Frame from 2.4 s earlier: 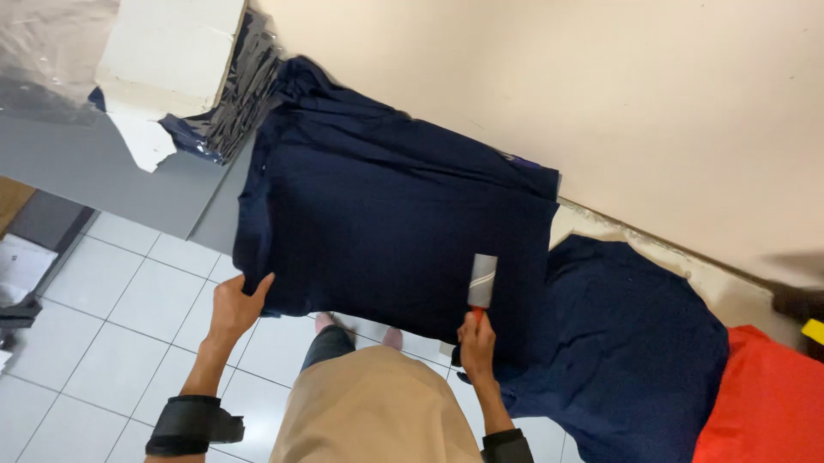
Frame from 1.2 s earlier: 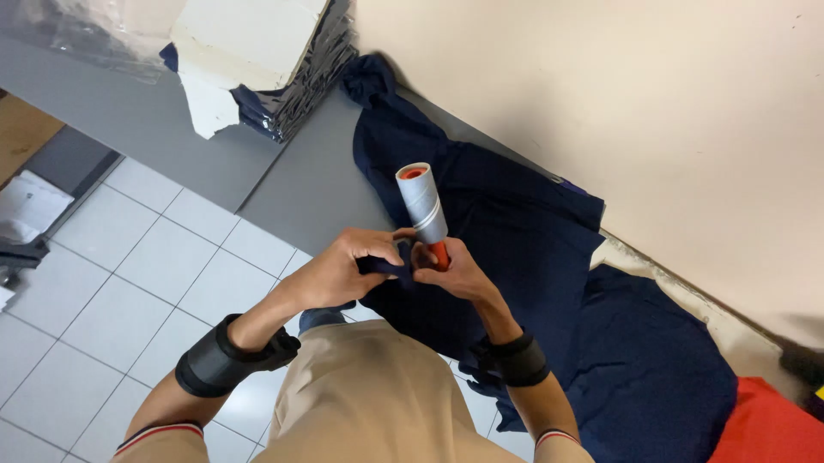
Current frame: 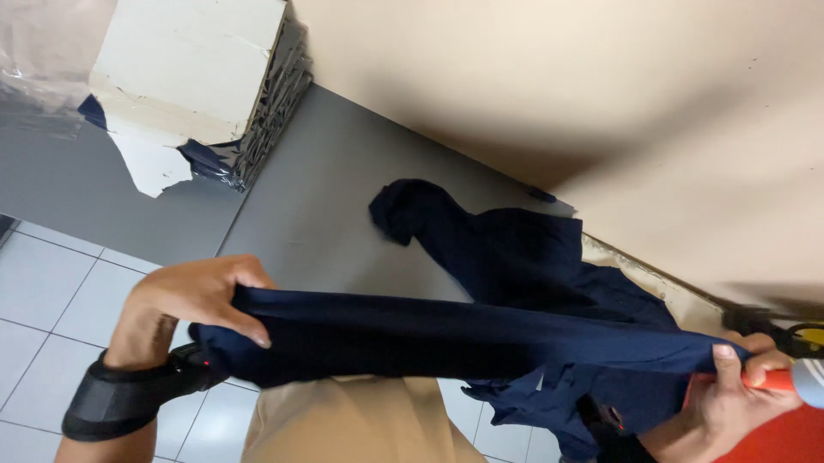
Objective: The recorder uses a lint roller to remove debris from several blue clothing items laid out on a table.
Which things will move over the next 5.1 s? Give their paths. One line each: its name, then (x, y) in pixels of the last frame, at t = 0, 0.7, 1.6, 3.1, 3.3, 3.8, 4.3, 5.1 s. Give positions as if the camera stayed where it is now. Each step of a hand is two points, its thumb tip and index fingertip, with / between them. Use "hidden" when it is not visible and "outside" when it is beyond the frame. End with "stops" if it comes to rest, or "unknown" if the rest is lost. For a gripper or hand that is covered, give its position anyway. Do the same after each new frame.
lint roller with red handle: (801, 381) (439, 186) (614, 169) (415, 238) (360, 239) (407, 233) (314, 241) (303, 226)
navy long-sleeved shirt: (483, 302) (452, 278) (492, 263) (501, 252) (499, 252) (481, 245) (472, 243) (468, 248)
left hand: (264, 341)/(275, 325) (158, 347)/(176, 316) (257, 240)/(254, 239) (303, 263)/(302, 223) (286, 280)/(306, 246) (274, 290)/(301, 255) (272, 291)/(297, 252) (274, 288)/(289, 245)
right hand: (718, 342)/(746, 379) (441, 221)/(454, 209) (593, 176)/(603, 177) (409, 270)/(416, 274) (361, 274)/(369, 279) (403, 264)/(411, 271) (317, 274)/(328, 275) (307, 259)/(321, 261)

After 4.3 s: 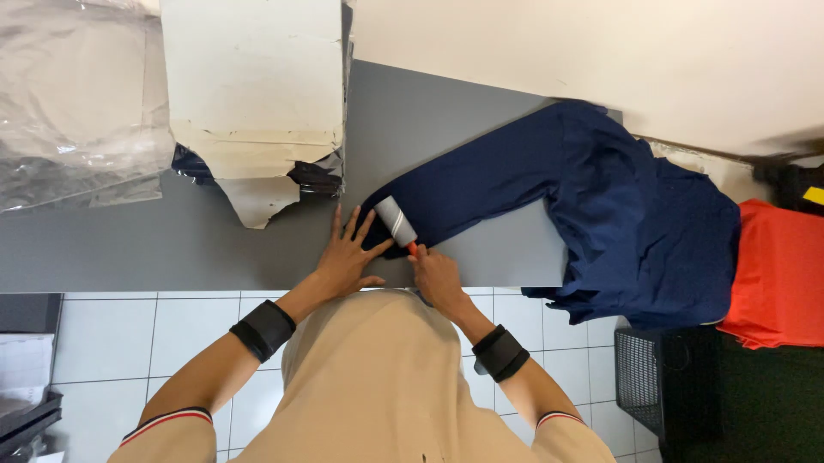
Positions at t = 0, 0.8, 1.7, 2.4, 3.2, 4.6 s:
lint roller with red handle: (398, 225) (382, 213) (558, 146) (389, 239) (495, 200) (400, 245)
navy long-sleeved shirt: (573, 186) (571, 192) (610, 191) (596, 194) (596, 200) (602, 201)
left hand: (384, 283)/(393, 240) (386, 279)/(384, 235) (392, 247)/(366, 237) (384, 248)/(369, 229) (385, 245)/(366, 240) (373, 246)/(363, 241)
right hand: (411, 256)/(419, 254) (396, 244)/(408, 242) (550, 174)/(556, 176) (407, 274)/(416, 270) (494, 232)/(500, 238) (425, 278)/(430, 280)

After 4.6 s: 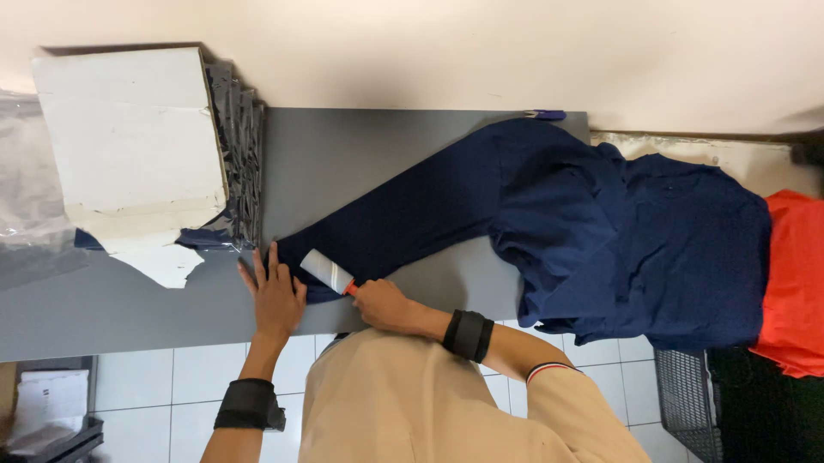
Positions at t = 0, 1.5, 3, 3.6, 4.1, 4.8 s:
lint roller with red handle: (330, 274) (580, 230) hidden (685, 144) (557, 184) (564, 158)
navy long-sleeved shirt: (534, 212) (566, 223) (345, 240) (386, 233) (362, 228) (374, 239)
left hand: (296, 279)/(286, 275) (498, 301)/(506, 298) (140, 223)/(138, 223) (325, 144)/(309, 133) (401, 252)/(374, 200) (345, 194)/(332, 180)
right hand: (357, 306)/(366, 306) (559, 285)/(578, 282) unknown

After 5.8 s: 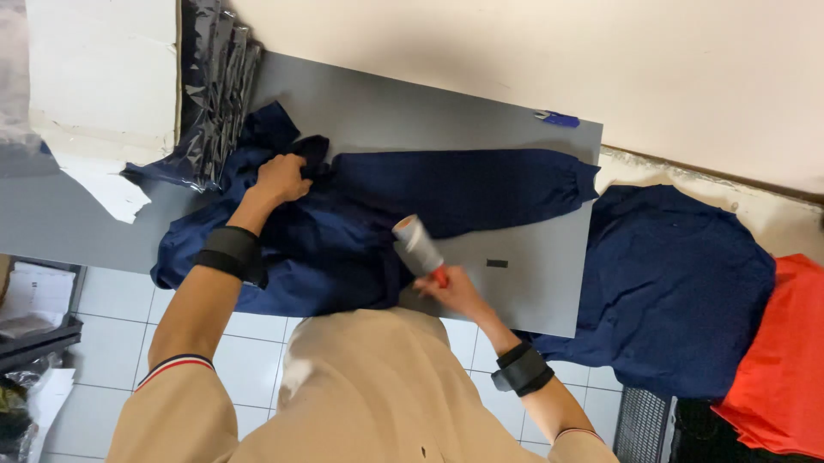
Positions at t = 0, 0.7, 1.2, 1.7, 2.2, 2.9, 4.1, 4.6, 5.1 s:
lint roller with red handle: (420, 251) (532, 161) (531, 176) (410, 226) (496, 202) (514, 185) (488, 152) (365, 173) (382, 197)
navy long-sleeved shirt: (335, 231) (326, 222) (322, 213) (303, 207) (314, 209) (303, 221) (306, 232) (305, 232) (312, 228)
left hand: (310, 182)/(301, 169) (379, 268)/(366, 194) (325, 272)/(314, 187) (372, 242)/(338, 187) (363, 253)/(321, 182) (356, 216)/(320, 159) (347, 224)/(312, 157) stops
right hand: (421, 282)/(423, 280) (521, 185)/(543, 166) (518, 202)/(544, 188) (418, 251)/(433, 248) (495, 233)/(506, 228) (514, 217)/(521, 213) (483, 180)/(490, 179) (382, 197)/(388, 194) (398, 222)/(405, 219)

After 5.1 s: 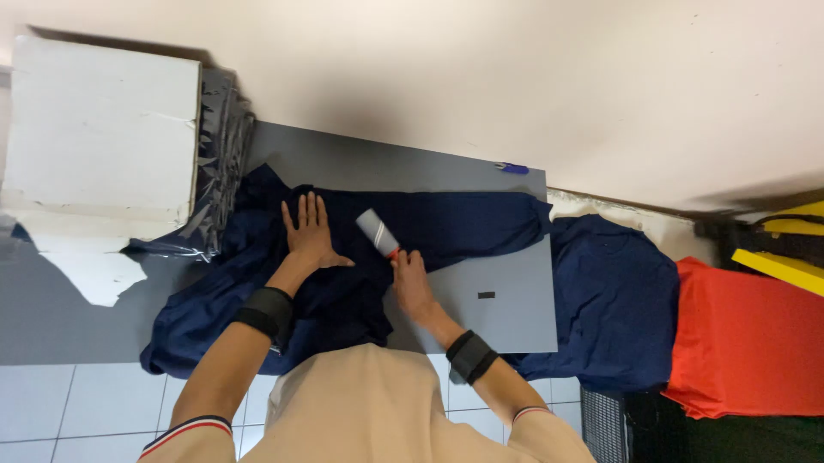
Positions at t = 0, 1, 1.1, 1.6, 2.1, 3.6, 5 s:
lint roller with red handle: (380, 235) (417, 267) (461, 248) (468, 246) (521, 233) (499, 234) (378, 233)
navy long-sleeved shirt: (315, 270) (314, 278) (317, 278) (306, 270) (311, 275) (304, 278) (296, 292)
left hand: (349, 268)/(316, 198) (355, 274)/(315, 202) (356, 275)/(316, 203) (352, 273)/(313, 198) (352, 272)/(312, 198) (344, 271)/(303, 207) (344, 296)/(342, 285)
right hand: (397, 257)/(402, 254) (430, 294)/(436, 290) (467, 278)/(471, 275) (473, 277)/(476, 274) (515, 259)/(517, 258) (516, 223)/(519, 217) (365, 298)/(379, 249)

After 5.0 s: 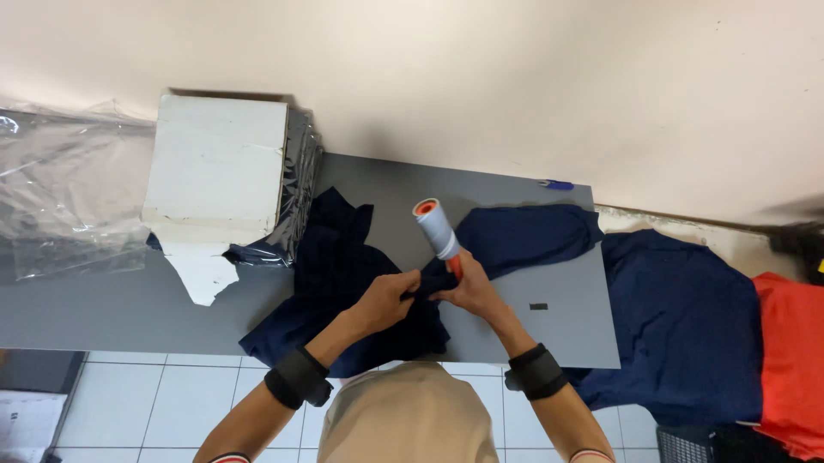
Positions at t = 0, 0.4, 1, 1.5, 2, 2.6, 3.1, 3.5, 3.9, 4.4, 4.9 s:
lint roller with red handle: (439, 235) (556, 263) (700, 220) (789, 193) (535, 233) (556, 231) (541, 239) (452, 259) (377, 282) (411, 259) (380, 266)
navy long-sleeved shirt: (367, 289) (393, 314) (570, 362) (568, 304) (529, 272) (546, 269) (557, 261) (549, 266) (539, 263) (534, 279) (539, 275)
left hand: (409, 294)/(407, 284) (360, 303)/(365, 285) (338, 250)/(330, 238) (381, 225)/(376, 223) (372, 289)/(361, 277) (340, 263)/(335, 248) (355, 284)/(341, 253) (340, 286)/(326, 263) (336, 291)/(327, 271) (331, 283)/(325, 285) (326, 283)/(321, 285)
right hand: (428, 295)/(440, 249) (522, 303)/(521, 304) unknown

